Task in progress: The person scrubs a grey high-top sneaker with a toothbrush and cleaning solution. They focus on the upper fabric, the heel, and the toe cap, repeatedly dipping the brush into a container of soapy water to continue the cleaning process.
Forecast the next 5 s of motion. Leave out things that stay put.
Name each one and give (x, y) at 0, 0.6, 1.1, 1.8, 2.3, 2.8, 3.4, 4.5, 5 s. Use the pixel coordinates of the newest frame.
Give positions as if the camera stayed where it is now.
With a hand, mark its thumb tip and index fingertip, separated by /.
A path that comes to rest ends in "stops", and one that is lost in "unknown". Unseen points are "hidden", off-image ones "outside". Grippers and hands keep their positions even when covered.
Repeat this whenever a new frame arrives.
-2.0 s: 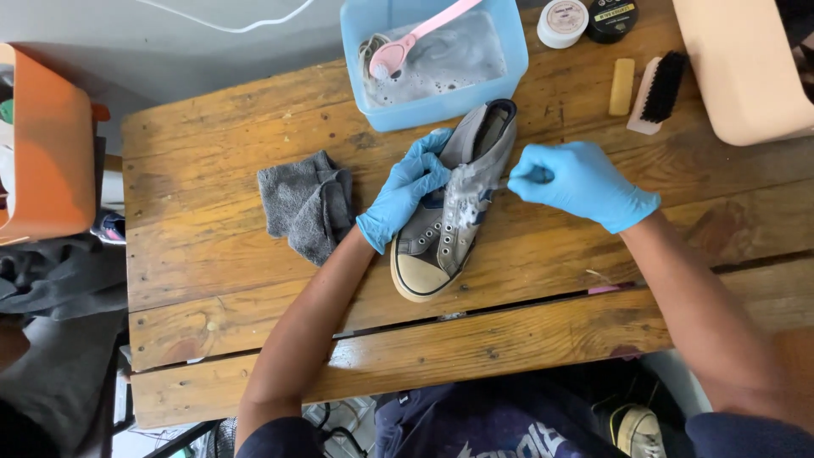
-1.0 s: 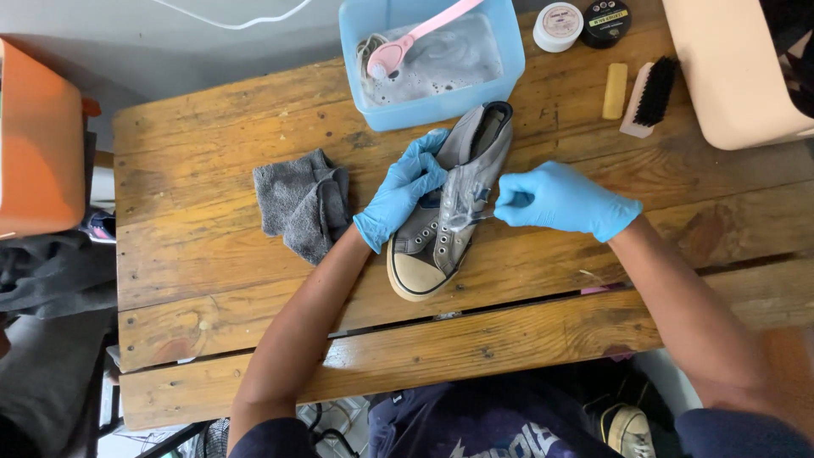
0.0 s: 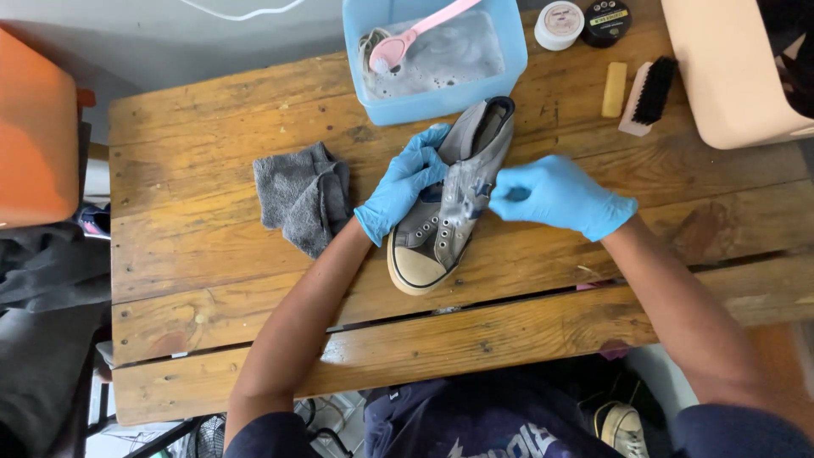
clear toothbrush: (487, 201) (489, 202) (494, 215) (513, 167) (496, 188) (501, 178) (494, 180) (494, 190) (509, 171)
left hand: (449, 167)/(448, 165) (449, 165)/(448, 161) (450, 166)/(449, 160) (449, 164)/(450, 155) (449, 165)/(449, 163) (448, 166)/(449, 166) (449, 165)/(451, 163) (453, 176)/(449, 175) (452, 175)/(449, 181)
right hand: (500, 196)/(508, 188) (500, 199)/(507, 191) (512, 205)/(518, 199) (523, 179)/(529, 172) (507, 189)/(511, 184) (510, 181)/(519, 174) (505, 177)/(516, 175) (500, 193)/(515, 192) (508, 183)/(521, 181)

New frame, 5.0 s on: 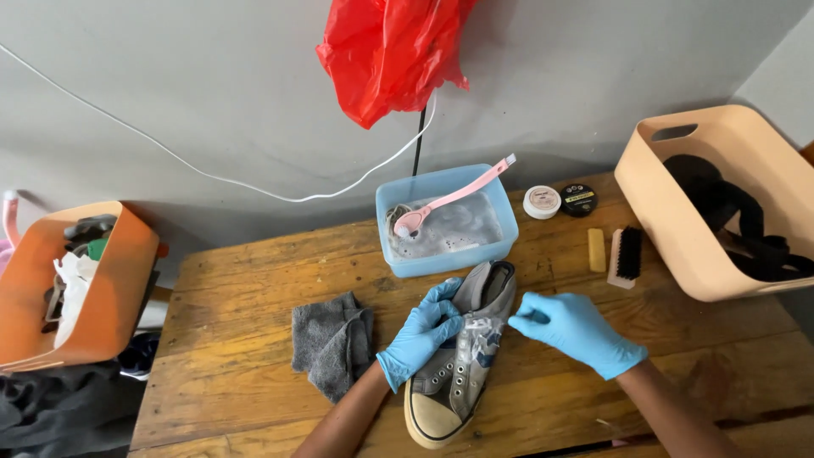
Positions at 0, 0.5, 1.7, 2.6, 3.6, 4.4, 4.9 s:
grey high-top sneaker: (462, 354) (458, 353) (458, 348) (457, 355) (461, 347) (458, 346) (460, 291)
clear toothbrush: (509, 319) (498, 335) (504, 319) (504, 323) (494, 341) (467, 205) (563, 165)
left hand: (459, 321)/(457, 326) (458, 320)/(455, 324) (458, 319)/(455, 315) (457, 321)/(455, 327) (459, 318)/(457, 316) (455, 322)/(452, 326) (467, 255)/(463, 258)
right hand: (508, 331)/(520, 329) (500, 343)/(516, 340) (504, 334)/(517, 334) (509, 334)/(525, 332) (499, 339)/(513, 338) (500, 204)/(497, 214) (592, 191)/(578, 171)

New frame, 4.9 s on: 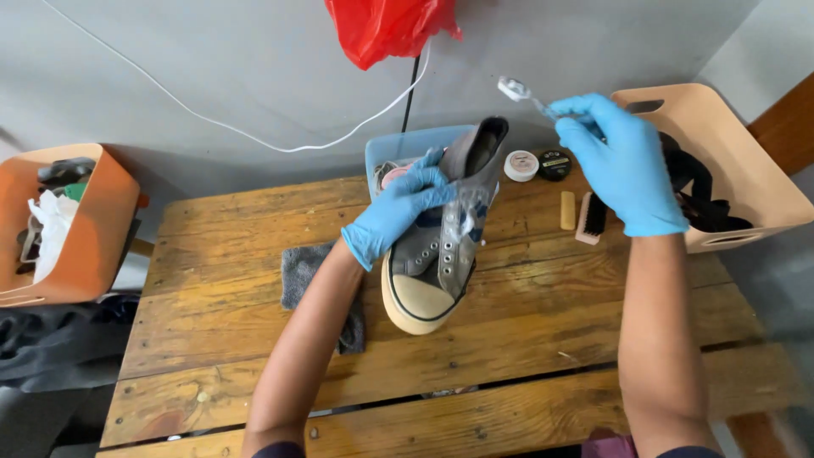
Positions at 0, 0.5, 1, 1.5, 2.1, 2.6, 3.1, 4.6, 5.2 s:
grey high-top sneaker: (445, 228) (459, 190) (447, 176) (452, 187) (448, 188) (441, 181) (449, 190) (447, 170) (445, 175)
clear toothbrush: (541, 106) (517, 162) (505, 181) (500, 201) (492, 189) (495, 192) (494, 188) (530, 168) (485, 206)
left hand: (452, 194)/(449, 198) (457, 158)/(451, 166) (441, 152)/(430, 166) (448, 160)/(439, 175) (444, 164)/(432, 181) (434, 155)/(425, 171) (450, 168)/(435, 185) (426, 151)/(434, 145) (431, 156)/(418, 171)
right hand: (565, 128)/(554, 111) (533, 166)/(533, 162) (521, 182)/(525, 178) (516, 190)/(522, 187) (499, 190)/(509, 192) (504, 195)/(513, 197) (504, 193)/(512, 195) (539, 173)/(546, 176) (496, 192)/(506, 192)

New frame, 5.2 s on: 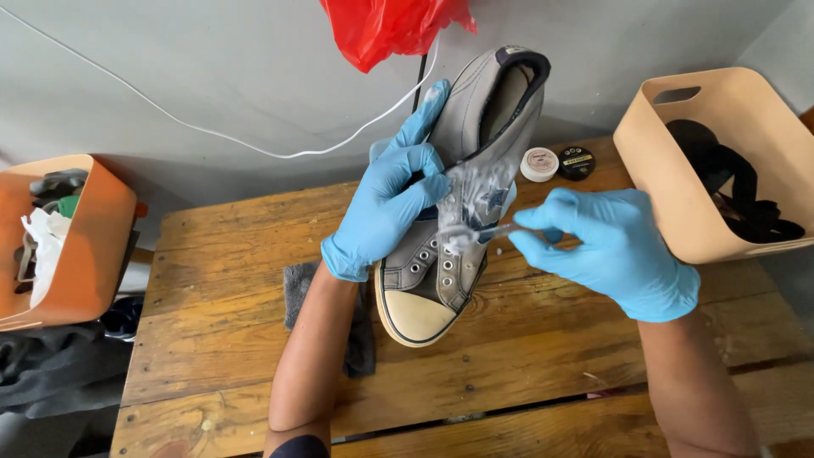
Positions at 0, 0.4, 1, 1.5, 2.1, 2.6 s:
grey high-top sneaker: (460, 198) (460, 194) (459, 191) (459, 188) (421, 175) (414, 180)
clear toothbrush: (506, 230) (511, 243) (534, 193) (545, 184) (520, 167) (492, 243)
left hand: (444, 176)/(429, 194) (442, 172)/(426, 190) (437, 171)/(423, 188) (440, 171)/(427, 188) (395, 151)/(384, 165) (385, 146)/(387, 132)
right hand: (520, 214)/(532, 215) (533, 215)/(540, 226) (549, 200)/(553, 202) (554, 193)/(558, 193) (538, 185)/(532, 184) (495, 228)/(514, 245)

